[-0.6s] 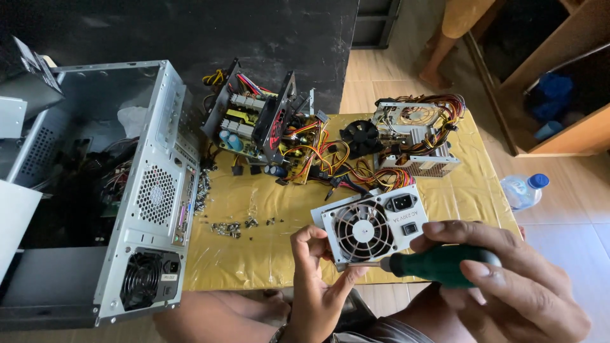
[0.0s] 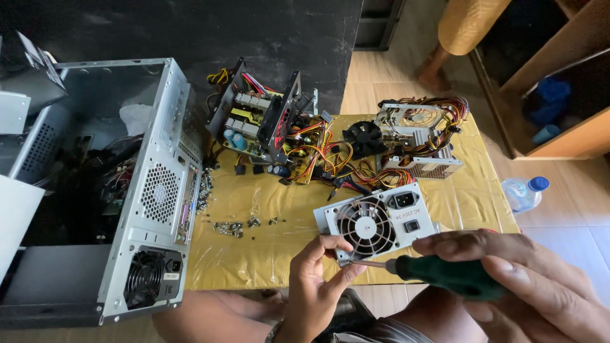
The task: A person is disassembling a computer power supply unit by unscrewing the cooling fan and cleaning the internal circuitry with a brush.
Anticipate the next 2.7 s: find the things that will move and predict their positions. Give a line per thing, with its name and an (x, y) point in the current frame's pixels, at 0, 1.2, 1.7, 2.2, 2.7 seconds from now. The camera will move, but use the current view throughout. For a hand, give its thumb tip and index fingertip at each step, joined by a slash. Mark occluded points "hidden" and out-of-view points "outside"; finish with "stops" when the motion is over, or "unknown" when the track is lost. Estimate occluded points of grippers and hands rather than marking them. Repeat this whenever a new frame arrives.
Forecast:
green-handled screwdriver: (431, 271) (454, 203) stops
silver power supply unit with fan grille: (375, 224) (380, 241) (365, 260) (361, 254) (358, 253)
left hand: (361, 267)/(352, 253) (363, 284)/(354, 283) (360, 320)/(357, 313) (270, 259)/(271, 249) (290, 251)/(285, 224)
right hand: (475, 309)/(486, 256) (477, 208)/(485, 196) (387, 311)/(396, 275) (386, 302)/(391, 279) (379, 300)/(387, 280)

